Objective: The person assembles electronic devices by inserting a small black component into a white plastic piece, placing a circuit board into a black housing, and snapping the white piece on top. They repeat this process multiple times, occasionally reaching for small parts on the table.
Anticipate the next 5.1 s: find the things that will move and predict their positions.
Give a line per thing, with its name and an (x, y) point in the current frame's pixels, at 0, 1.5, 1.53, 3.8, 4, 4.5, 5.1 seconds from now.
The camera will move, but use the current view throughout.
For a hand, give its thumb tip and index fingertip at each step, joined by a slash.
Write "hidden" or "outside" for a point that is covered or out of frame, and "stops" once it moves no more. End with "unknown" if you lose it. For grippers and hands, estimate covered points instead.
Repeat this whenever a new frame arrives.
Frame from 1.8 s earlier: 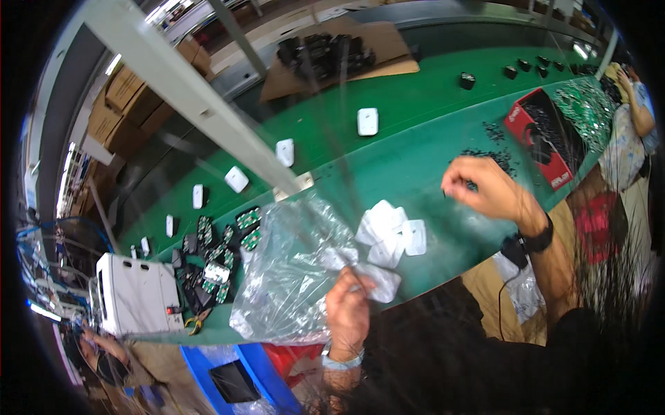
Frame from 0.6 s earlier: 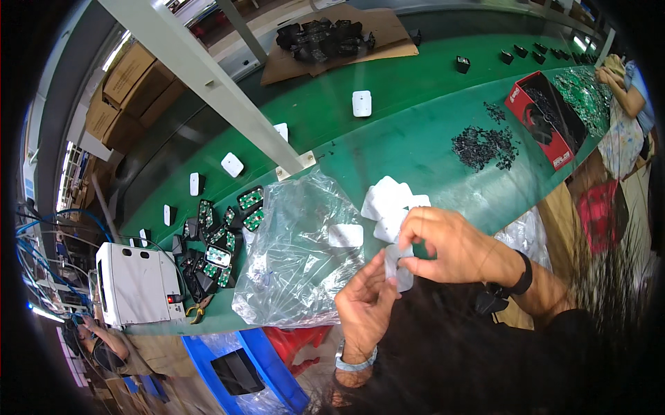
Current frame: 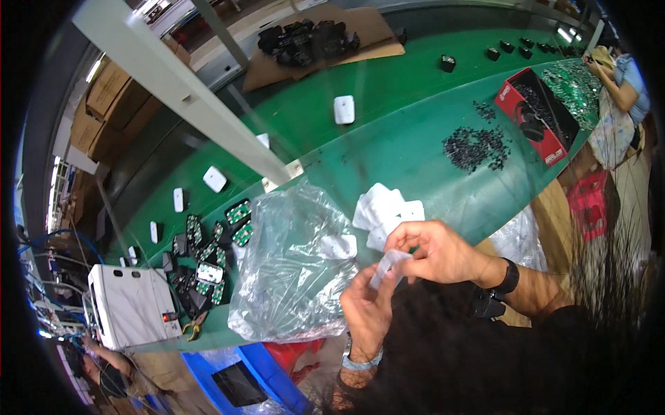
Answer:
white plastic cover: (389, 268) (399, 268) (400, 268) (349, 101) stops
white plastic cover: (339, 247) (339, 247) (339, 247) (348, 255) (380, 255) (401, 265) (395, 270)
black housing with circuit board: (447, 63) (422, 265) (422, 266) hidden hidden hidden hidden
left hand: (391, 274)/(388, 265) (397, 282)/(392, 252) (399, 284)/(394, 254) (354, 265)/(332, 245) (384, 268)/(361, 238) (406, 275)/(394, 254) (394, 276)/(397, 258)
right hand: (394, 269)/(385, 252) (430, 273)/(416, 249) (429, 274)/(415, 251) (472, 179)/(474, 177) (476, 185)/(478, 180) (422, 265)/(415, 254) (411, 263)/(395, 244)

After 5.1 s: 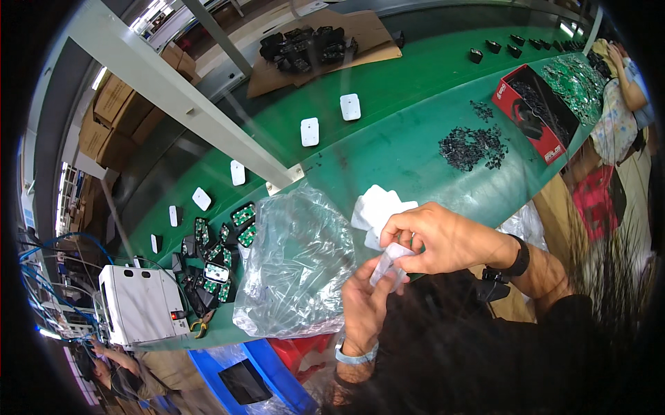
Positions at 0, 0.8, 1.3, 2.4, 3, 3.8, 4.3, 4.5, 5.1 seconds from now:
white plastic cover: (390, 266) (370, 226) (350, 196) (338, 243) (358, 270) (381, 267) (387, 264) (388, 263) (391, 269)
black housing with circuit board: (398, 39) (398, 39) (398, 39) (387, 41) (427, 211) (426, 241) (406, 244) (402, 252) (403, 262)
small black component: hidden hidden hidden hidden (359, 269) (381, 263) (385, 261) hidden hidden
left hand: (391, 272)/(394, 255) (374, 235)/(372, 226) (356, 214)/(352, 208) (337, 242)/(337, 245) (356, 275)/(354, 262) (375, 281)/(373, 247) (393, 282)/(374, 250) (397, 284)/(379, 251) (403, 288)/(384, 260)
right hand: (404, 259)/(390, 240) (383, 225)/(368, 209) (369, 181)/(353, 170) (405, 40)/(377, 22) (415, 213)/(412, 198) (431, 247)/(401, 228) (411, 264)/(401, 225) (406, 274)/(399, 234) (409, 280)/(399, 244)

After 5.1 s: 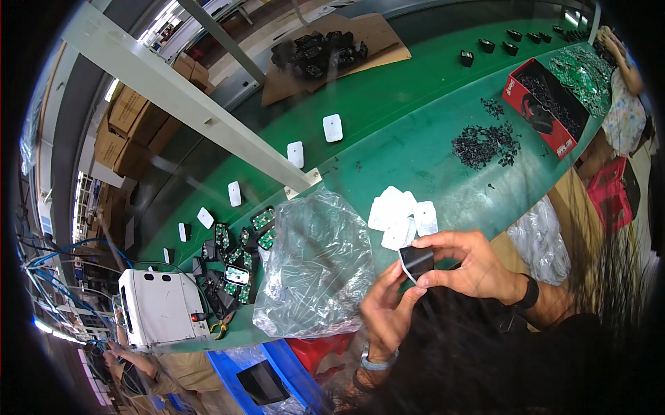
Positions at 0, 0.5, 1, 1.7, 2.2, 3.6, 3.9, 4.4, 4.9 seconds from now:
white plastic cover: (407, 269) (420, 262) (421, 282) (398, 255) (363, 111) (341, 119) stops
white plastic cover: hidden hidden hidden hidden (397, 236) (398, 235) (386, 279) (408, 264) (411, 270)
black housing with circuit board: (419, 261) (424, 247) (414, 272) (394, 245) (379, 106) hidden hidden hidden hidden
small black component: hidden hidden hidden hidden hidden (490, 187) (489, 187) (421, 262) hidden
left hand: (419, 288)/(401, 260) (415, 276)/(407, 262) (393, 282)/(388, 266) (398, 266)/(384, 245) (349, 265)/(334, 249) (376, 254)/(371, 249) (370, 267)/(374, 263) (417, 274)/(414, 248) (418, 276)/(423, 261)
right hand: (424, 279)/(414, 244) (418, 275)/(409, 233) (417, 280)/(400, 251) (400, 267)/(388, 230) (368, 113)/(367, 103) (496, 191)/(494, 186) (494, 191)/(494, 186) (430, 266)/(433, 257) (426, 271)/(429, 261)

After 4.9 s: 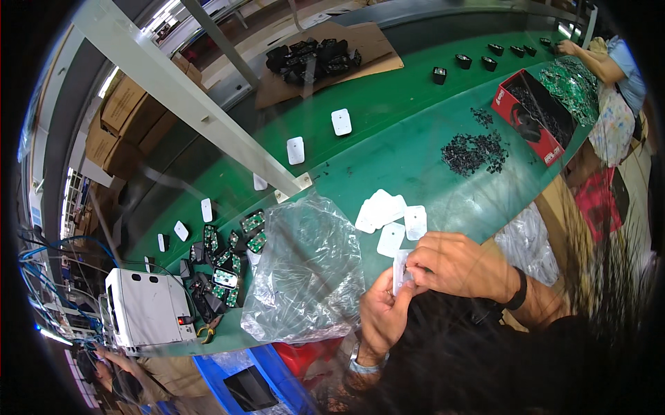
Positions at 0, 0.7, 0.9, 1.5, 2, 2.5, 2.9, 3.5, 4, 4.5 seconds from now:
white plastic cover: (402, 272) (399, 271) (399, 267) (380, 264) (366, 251) (392, 264) (398, 268) (401, 280) (377, 175) (363, 114)
black housing with circuit board: (439, 75) (439, 75) (439, 75) (433, 76) (393, 133) (414, 262) (412, 268) (415, 279) hidden hidden
small black component: hidden hidden hidden (382, 266) (370, 251) (394, 262) hidden hidden hidden hidden
left hand: (409, 279)/(413, 264) (400, 276)/(404, 271) (399, 273)/(402, 271) (378, 267)/(383, 265) (367, 259)/(377, 246) (386, 276)/(388, 250) (404, 288)/(398, 261) (413, 304)/(403, 276) (397, 263)/(362, 240) (386, 272)/(373, 258)
right hand: (416, 273)/(420, 263) (411, 270)/(407, 253) (409, 264)/(406, 251) (431, 82)/(439, 61) (418, 140)/(411, 128) (420, 276)/(414, 251) (420, 277)/(411, 257) (424, 292)/(412, 280) (385, 180)/(379, 161) (382, 121)/(386, 106)

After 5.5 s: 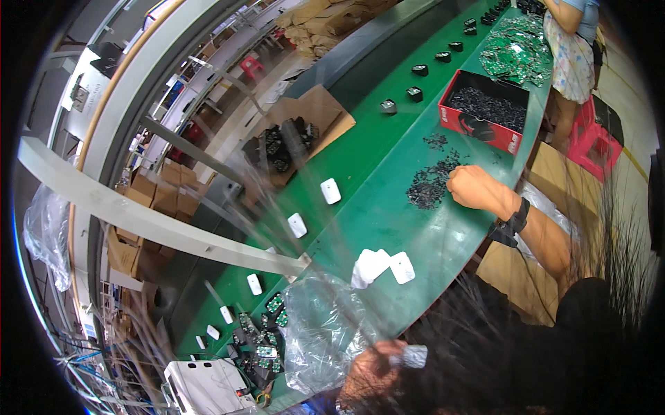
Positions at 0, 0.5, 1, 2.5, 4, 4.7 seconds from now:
white plastic cover: (409, 357) (430, 380) (404, 347) (380, 321) (349, 344) (380, 315)
black housing with circuit board: (388, 107) (388, 107) (388, 107) (388, 107) (374, 124) (394, 314)
small black component: hidden hidden (427, 196) (380, 316) (345, 343) (375, 313)
left hand: (399, 369)/(401, 352) (422, 389)/(432, 371) (390, 359)/(391, 331) (397, 331)/(369, 326) (347, 345)/(346, 337) (360, 321)/(370, 298)
right hand: (458, 190)/(456, 190) (449, 201)/(450, 195) (430, 192)/(432, 191) (391, 317)/(392, 309) (376, 131)/(371, 116) (420, 313)/(408, 289)

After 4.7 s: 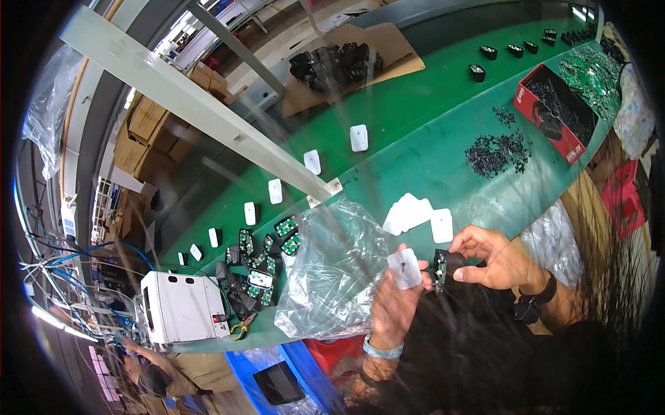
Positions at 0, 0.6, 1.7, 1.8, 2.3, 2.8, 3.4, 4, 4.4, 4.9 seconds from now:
white plastic cover: (404, 269) (419, 280) (400, 113) (398, 113) (384, 119) stops
white plastic cover: hidden hidden (396, 219) (396, 219) (405, 209) (404, 243) (419, 272) (410, 279) (409, 276) (418, 281)
black housing with circuit board: (447, 271) (428, 273) (407, 107) (403, 106) hidden hidden hidden hidden hidden hidden
small black component: hidden hidden hidden hidden hidden (501, 172) (434, 271) (415, 274) (413, 270) (415, 277)
left hand: (385, 269)/(401, 247) (422, 291)/(421, 267) (410, 285)/(396, 272) (409, 285)/(395, 273) (417, 231)/(411, 207) (405, 260)/(393, 241) (421, 292)/(406, 266) (420, 295)/(404, 283) (418, 293)/(403, 282) (419, 288)/(413, 272)
right hand: (456, 280)/(452, 249) (439, 283)/(431, 263) (401, 112)/(400, 100) (398, 112)/(397, 101) (487, 158)/(483, 147) (507, 175)/(507, 174) (444, 275)/(447, 267) (430, 282)/(430, 274) (431, 280)/(425, 268) (430, 281)/(421, 270)

